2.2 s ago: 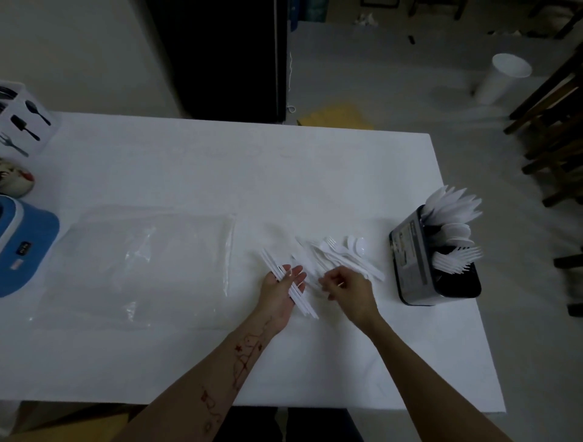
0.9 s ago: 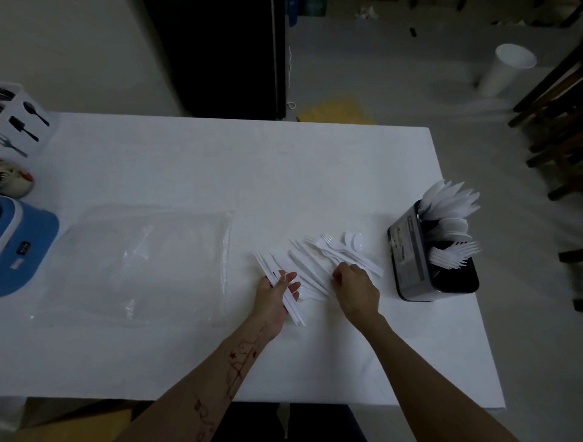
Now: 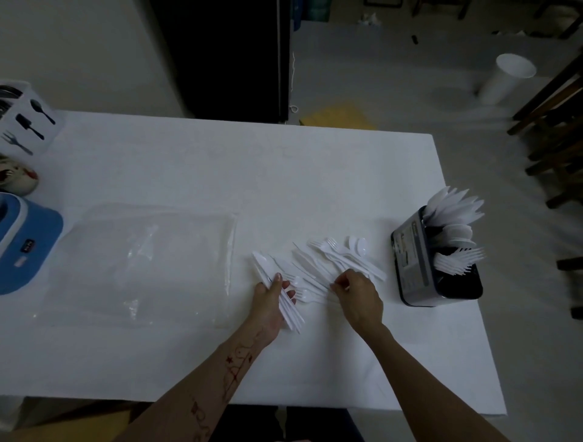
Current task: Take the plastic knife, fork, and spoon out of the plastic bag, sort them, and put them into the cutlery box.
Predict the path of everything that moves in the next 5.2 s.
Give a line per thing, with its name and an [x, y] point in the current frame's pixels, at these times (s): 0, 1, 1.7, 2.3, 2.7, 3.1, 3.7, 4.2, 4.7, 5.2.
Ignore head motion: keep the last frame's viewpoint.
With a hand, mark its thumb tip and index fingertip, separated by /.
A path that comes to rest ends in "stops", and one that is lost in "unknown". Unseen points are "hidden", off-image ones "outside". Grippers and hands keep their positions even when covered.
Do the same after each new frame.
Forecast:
bunch of white plastic knives: [278, 292] [285, 289] [278, 289] [275, 293] [277, 294] [289, 279] [401, 173] [419, 173] [444, 208] [447, 209]
left hand: [280, 277]/[285, 280] [292, 267]/[293, 271] [284, 273]/[285, 273] [278, 273]/[283, 276] [287, 286]/[286, 281] [300, 268]/[301, 264] [411, 166]/[408, 164] [437, 174]/[419, 166] [446, 212]/[435, 199] [428, 225]/[432, 203]
right hand: [334, 283]/[338, 286] [306, 290]/[315, 287] [321, 283]/[327, 286] [336, 284]/[337, 280] [338, 279]/[343, 283] [316, 296]/[318, 297] [456, 206]/[446, 200] [472, 197]/[463, 194] [502, 177]/[494, 166] [462, 196]/[446, 183]

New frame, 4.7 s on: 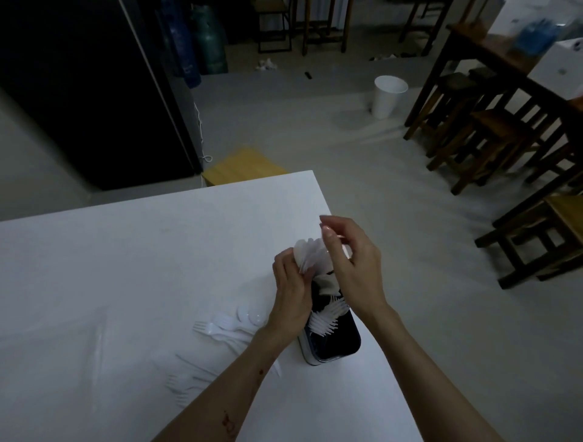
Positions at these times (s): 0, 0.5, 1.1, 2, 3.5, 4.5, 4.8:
left hand: [308, 265]/[297, 252] [293, 284]/[292, 259] [209, 423]/[197, 386] [166, 384]/[174, 375] [147, 391]/[158, 387] [156, 388]/[161, 390] [158, 393]/[165, 389]
right hand: [328, 229]/[321, 218] [302, 254]/[298, 236] [232, 395]/[221, 373] [196, 398]/[197, 393] [223, 377]/[225, 377] [226, 379]/[226, 376] [190, 385]/[194, 379]

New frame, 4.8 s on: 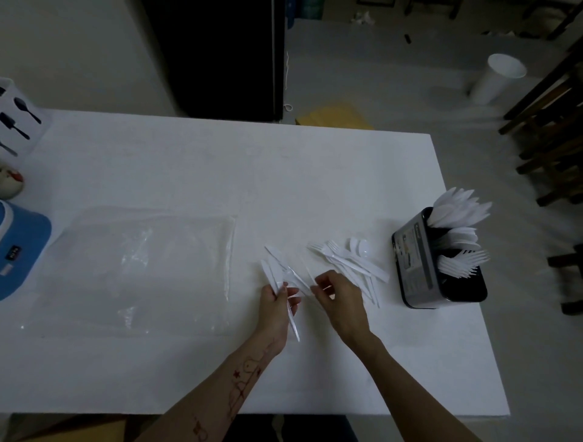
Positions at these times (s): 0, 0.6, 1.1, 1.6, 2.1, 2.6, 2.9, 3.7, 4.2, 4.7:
bunch of white plastic knives: [280, 297] [271, 300] [271, 298] [290, 281] [284, 291] [283, 296] [277, 297] [255, 307] [263, 303] [270, 297]
left hand: [285, 285]/[288, 285] [268, 286]/[276, 288] [273, 282]/[277, 286] [299, 271]/[299, 268] [293, 284]/[292, 277] [289, 289]/[290, 282] [285, 289]/[285, 283] [261, 298]/[262, 295] [267, 291]/[270, 290] [272, 283]/[282, 283]
right hand: [313, 287]/[316, 283] [313, 291]/[317, 290] [331, 291]/[332, 291] [324, 302]/[318, 302] [346, 297]/[345, 289] [342, 293]/[341, 283] [328, 296]/[332, 290] [361, 274]/[368, 263] [331, 287]/[336, 288] [344, 295]/[356, 295]

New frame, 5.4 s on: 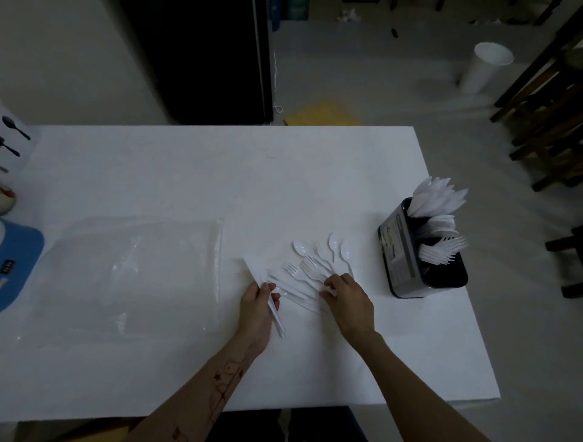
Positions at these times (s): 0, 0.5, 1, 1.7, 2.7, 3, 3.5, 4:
bunch of white plastic knives: [265, 293] [344, 195] [392, 174] [426, 195] [432, 200] [432, 200] hidden hidden
left hand: [266, 286]/[275, 284] [353, 193]/[354, 183] [403, 177]/[407, 171] [433, 193]/[431, 204] [271, 304]/[274, 288] [264, 311]/[267, 291] [266, 314]/[269, 296] [276, 309]/[281, 293]
right hand: [323, 291]/[327, 285] [417, 221]/[413, 219] [467, 196]/[460, 189] [442, 188]/[436, 165] [304, 309]/[305, 295] [297, 308]/[298, 305] [329, 284]/[335, 272] [330, 283]/[329, 285]

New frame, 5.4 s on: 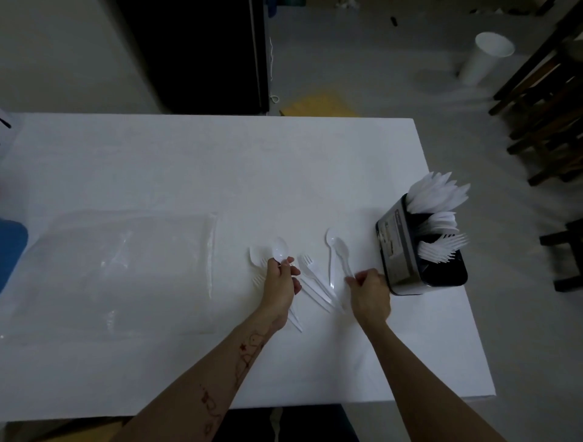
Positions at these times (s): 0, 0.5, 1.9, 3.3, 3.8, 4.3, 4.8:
bunch of white plastic spoons: [287, 266] [298, 276] [288, 282] hidden [430, 230] stops
bunch of white plastic forks: hidden hidden hidden hidden hidden [243, 287] [219, 297]
left hand: [284, 261]/[293, 262] [302, 263]/[306, 263] [290, 273]/[300, 267] [361, 247]/[367, 228] [243, 299]/[247, 289] [245, 276]/[250, 280] [221, 290]/[232, 285]
right hand: [349, 277]/[357, 279] [311, 283]/[315, 284] [308, 280]/[318, 286] [426, 224]/[420, 213] [284, 302]/[289, 297] [272, 311]/[276, 312] [281, 311]/[289, 309]

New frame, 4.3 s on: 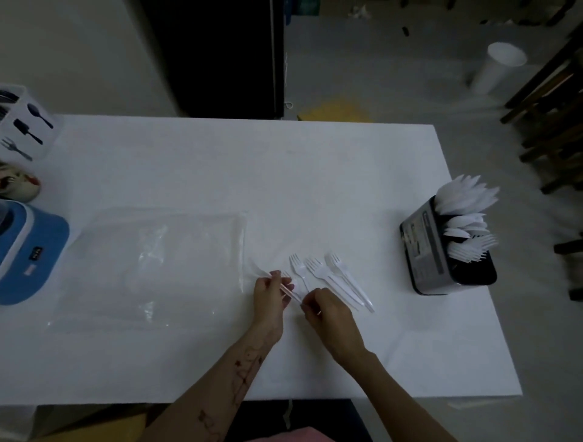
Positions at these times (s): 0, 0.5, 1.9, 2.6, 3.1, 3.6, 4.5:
bunch of white plastic forks: [276, 283] [251, 292] [281, 299] [298, 302] [296, 304] [303, 300] [305, 299]
left hand: [278, 271]/[282, 276] [253, 285]/[264, 281] [285, 286]/[292, 286] [308, 285]/[312, 289] [304, 289]/[307, 293] [306, 285]/[316, 289] [311, 292]/[316, 287]
right hand: [304, 306]/[307, 307] [310, 307]/[317, 306] [318, 298]/[326, 304] [329, 303]/[330, 305] [348, 293]/[350, 291] [323, 310]/[323, 309] [357, 301]/[362, 297]

